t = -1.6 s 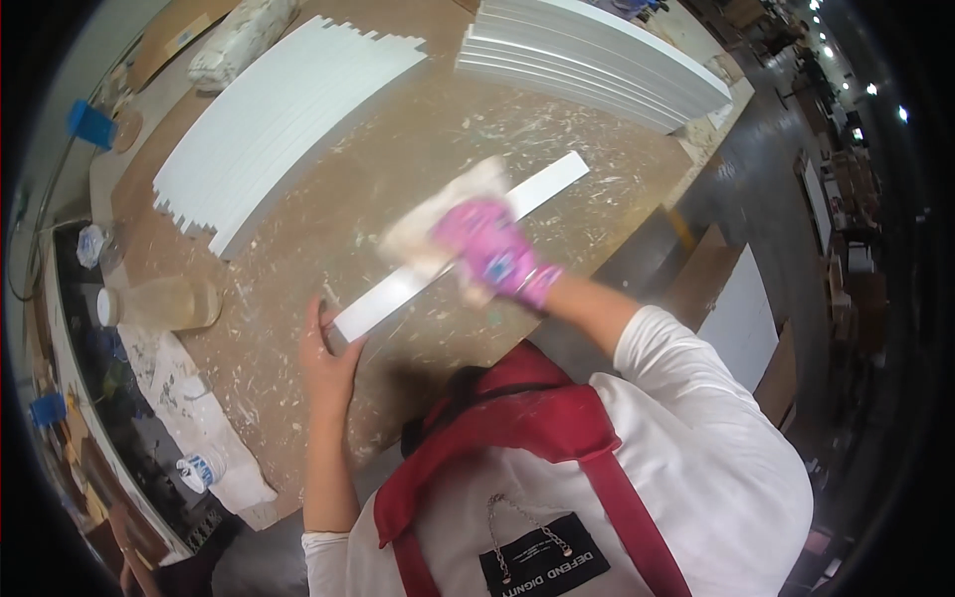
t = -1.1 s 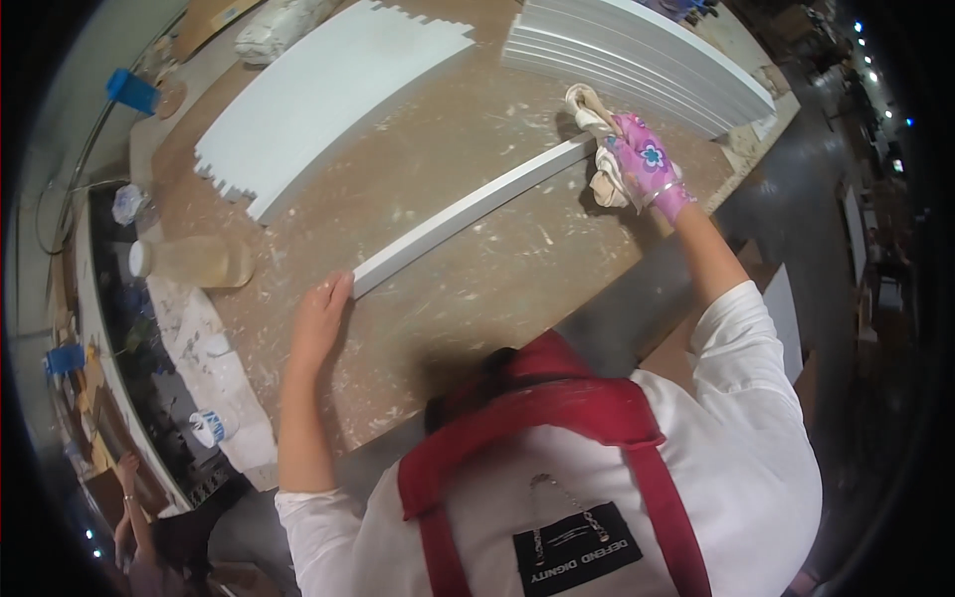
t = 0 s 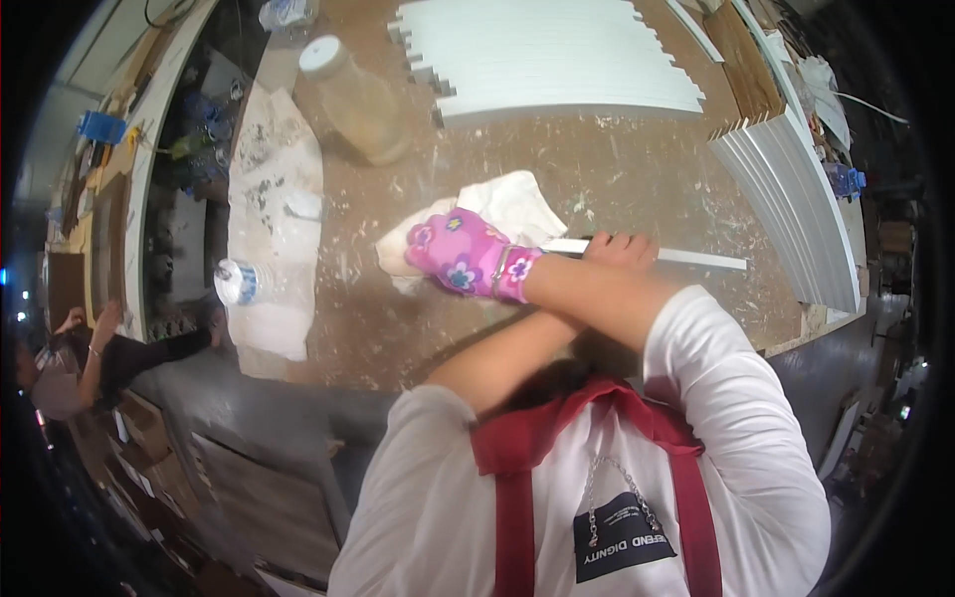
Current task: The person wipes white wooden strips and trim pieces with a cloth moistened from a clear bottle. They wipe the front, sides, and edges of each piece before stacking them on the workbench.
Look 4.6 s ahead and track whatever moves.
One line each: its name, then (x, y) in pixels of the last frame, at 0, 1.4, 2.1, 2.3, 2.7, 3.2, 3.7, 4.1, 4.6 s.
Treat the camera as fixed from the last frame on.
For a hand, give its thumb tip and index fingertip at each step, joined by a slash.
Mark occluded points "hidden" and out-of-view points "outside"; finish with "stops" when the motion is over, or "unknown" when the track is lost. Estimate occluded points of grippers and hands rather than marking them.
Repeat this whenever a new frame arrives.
stained white cloth: (477, 216) (812, 342) (770, 324) (644, 273) (740, 306) (721, 305) (733, 314) (625, 262) (599, 268)
white wooden strip: (819, 201) (803, 197) (662, 288) (665, 291) (666, 290) (658, 290) (645, 282) (655, 269) (642, 278)
left hand: (642, 274)/(648, 243) (766, 128)/(780, 103) (580, 290)/(596, 248) (568, 299)/(578, 257) (570, 298)/(585, 260) (555, 295)/(566, 245) (567, 295)/(573, 254) (557, 290)/(557, 274) (524, 288)/(525, 271)
right hand: (440, 264)/(434, 250) (827, 343)/(831, 328) (770, 320)/(778, 302) (632, 289)/(637, 268) (726, 304)/(738, 287) (706, 300)/(711, 287) (740, 297)/(741, 287) (616, 284)/(621, 251) (580, 300)/(589, 278)

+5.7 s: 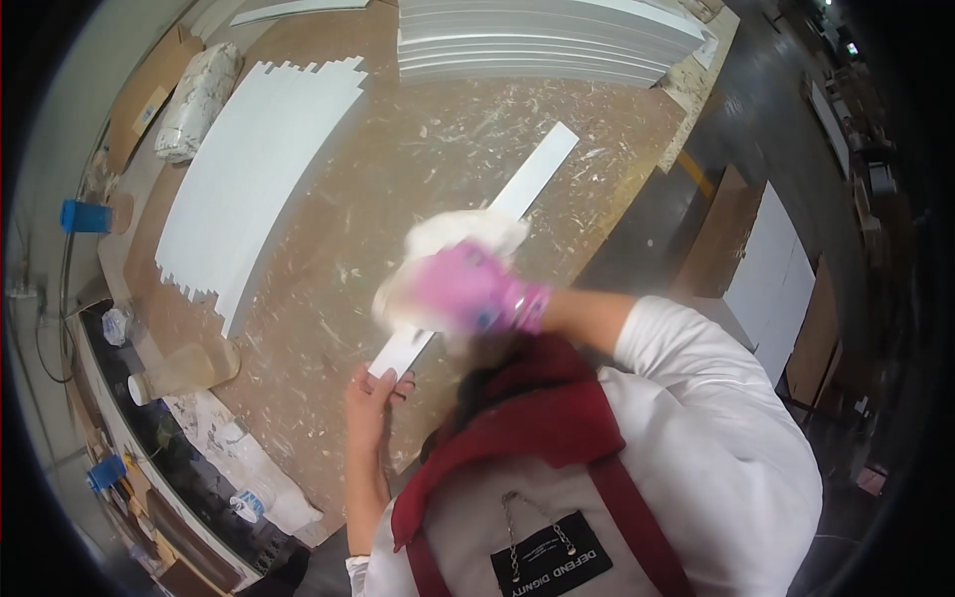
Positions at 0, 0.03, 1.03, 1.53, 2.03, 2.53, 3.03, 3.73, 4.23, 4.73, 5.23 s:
stained white cloth: (445, 257) (457, 242) (561, 177) (517, 217) (550, 166) (600, 158) (531, 179) (565, 129) (436, 269) (422, 288) (573, 180)
white wooden strip: (472, 242) (469, 243) (472, 243) (463, 243) (474, 234) (464, 235) (456, 235) (459, 233) (452, 236) (445, 242) (474, 215)
left hand: (391, 366)/(390, 355) (390, 365)/(389, 355) (382, 355)/(385, 347) (381, 355)/(384, 347) (383, 355)/(384, 345) (382, 356)/(382, 348) (387, 365)/(363, 342) (378, 365)/(359, 342) (388, 356)/(333, 335) (389, 351)/(329, 333) (387, 348)/(358, 328)
right hand: (460, 243)/(456, 228) (474, 235)/(470, 221) (528, 211)/(514, 190) (504, 233)/(485, 221) (519, 184)/(522, 186) (588, 132)/(581, 121) (485, 192)/(491, 179) (556, 109)/(548, 96) (408, 322)/(396, 311) (399, 342)/(388, 332) (574, 148)/(571, 145)

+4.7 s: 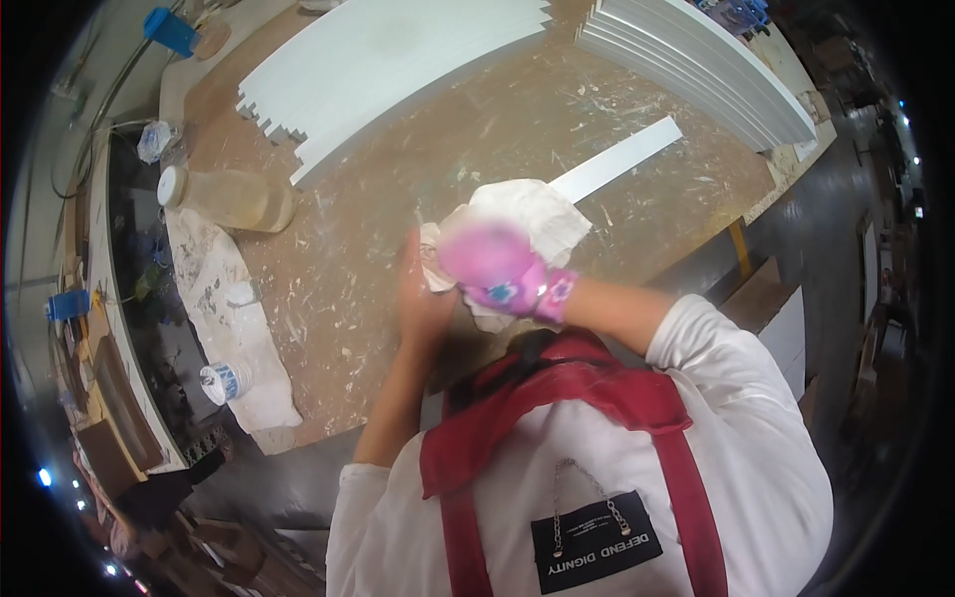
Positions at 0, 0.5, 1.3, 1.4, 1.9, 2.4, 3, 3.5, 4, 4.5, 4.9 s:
stained white cloth: (510, 227) (673, 192) (641, 213) (585, 218) (737, 208) (664, 110) (670, 116) stops
white wooden strip: (564, 190) (582, 183) (585, 215) (589, 214) (591, 223) (601, 224) (610, 233) (635, 236) (633, 236) (682, 230) (681, 222)
left hand: (459, 273)/(412, 228) (463, 267)/(444, 235) (454, 282)/(462, 258) (455, 283)/(464, 261) (483, 294)/(478, 251) (485, 279)/(492, 242) (606, 250)/(613, 227) (676, 228)/(680, 210) (682, 229)/(684, 212) (706, 239)/(711, 225) (716, 241)/(710, 217)
right hand: (481, 265)/(472, 251) (687, 165)/(684, 162) (631, 244)/(634, 214) (557, 267)/(549, 239) (750, 198)/(745, 192) (719, 132)/(721, 103) (676, 220)/(671, 200) (699, 220)/(693, 202) (801, 219)/(780, 199) (740, 33)/(735, 27) outside

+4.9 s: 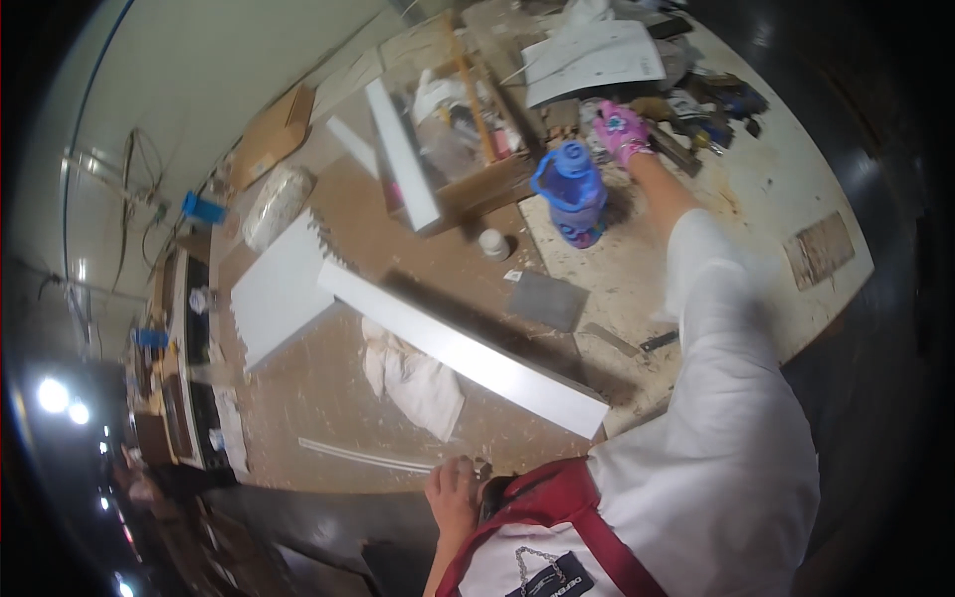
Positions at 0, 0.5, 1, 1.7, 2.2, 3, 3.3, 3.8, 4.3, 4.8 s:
small glue bottle with nozzle: hidden hidden (689, 100) (523, 452) (516, 444) (484, 466) (480, 469) stops
left hand: (481, 482)/(469, 462) (487, 474)/(460, 457) (459, 471)/(449, 463) (443, 455)/(445, 458) (444, 459)/(440, 460) stops
right hand: (596, 119)/(604, 110) (609, 91)/(615, 86) (707, 112)/(703, 86) (530, 461)/(526, 451) (524, 454)/(510, 436) (503, 474)/(485, 455) (497, 475)/(486, 464) (493, 473)/(487, 464) (503, 467)/(483, 453) (500, 469)/(481, 454)

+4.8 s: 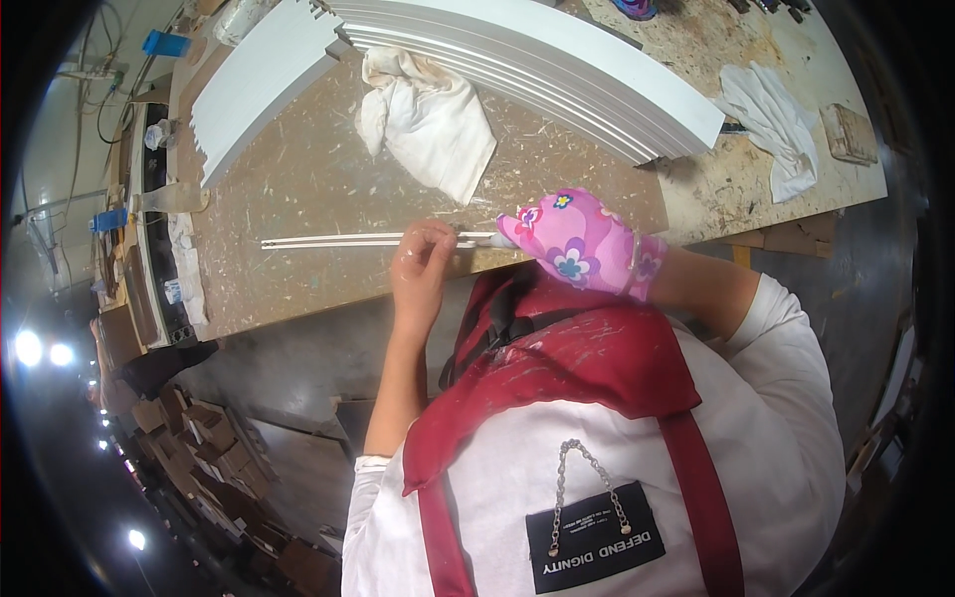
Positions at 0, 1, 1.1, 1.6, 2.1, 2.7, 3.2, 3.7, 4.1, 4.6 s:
small glue bottle with nozzle: (506, 240) (499, 240) (498, 240) (525, 237) (522, 243) (515, 244) (531, 243) stops
left hand: (449, 239)/(448, 246) (445, 241)/(446, 247) (447, 238)/(447, 244) (450, 240)/(446, 245) (461, 237)/(453, 243) (461, 239)/(455, 245) (464, 239)/(457, 245) (468, 238)/(460, 244) (476, 238)/(468, 245) (480, 238)/(472, 244)
right hand: (540, 245)/(514, 223) (535, 262)/(518, 241) (525, 266)/(513, 247) (558, 246)/(539, 227) (552, 251)/(537, 233) (550, 247)/(534, 233) (562, 252)/(542, 230) (561, 252)/(551, 241) (556, 246)/(550, 239) (557, 245)/(550, 235)

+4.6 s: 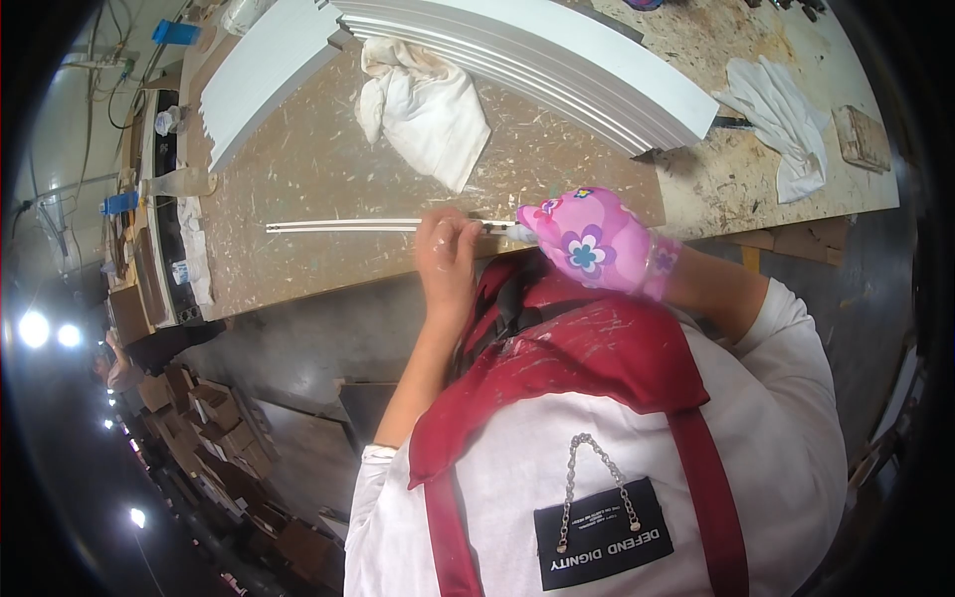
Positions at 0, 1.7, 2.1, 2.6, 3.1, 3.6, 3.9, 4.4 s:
small glue bottle with nozzle: (522, 233) (533, 234) (542, 234) (535, 234) stops
left hand: (472, 226)/(465, 232) (484, 232)/(478, 235) (483, 231)/(477, 236) (485, 229)/(479, 236) (481, 231)/(476, 230) (481, 227)/(473, 208) (481, 231)/(475, 208) (491, 235)/(479, 205)
right hand: (548, 235)/(541, 225) (558, 234)/(553, 226) (568, 240)/(547, 217) (565, 237)/(550, 222) (558, 241)/(552, 228) (576, 244)/(545, 215) (572, 240)/(544, 216) (564, 237)/(555, 224)

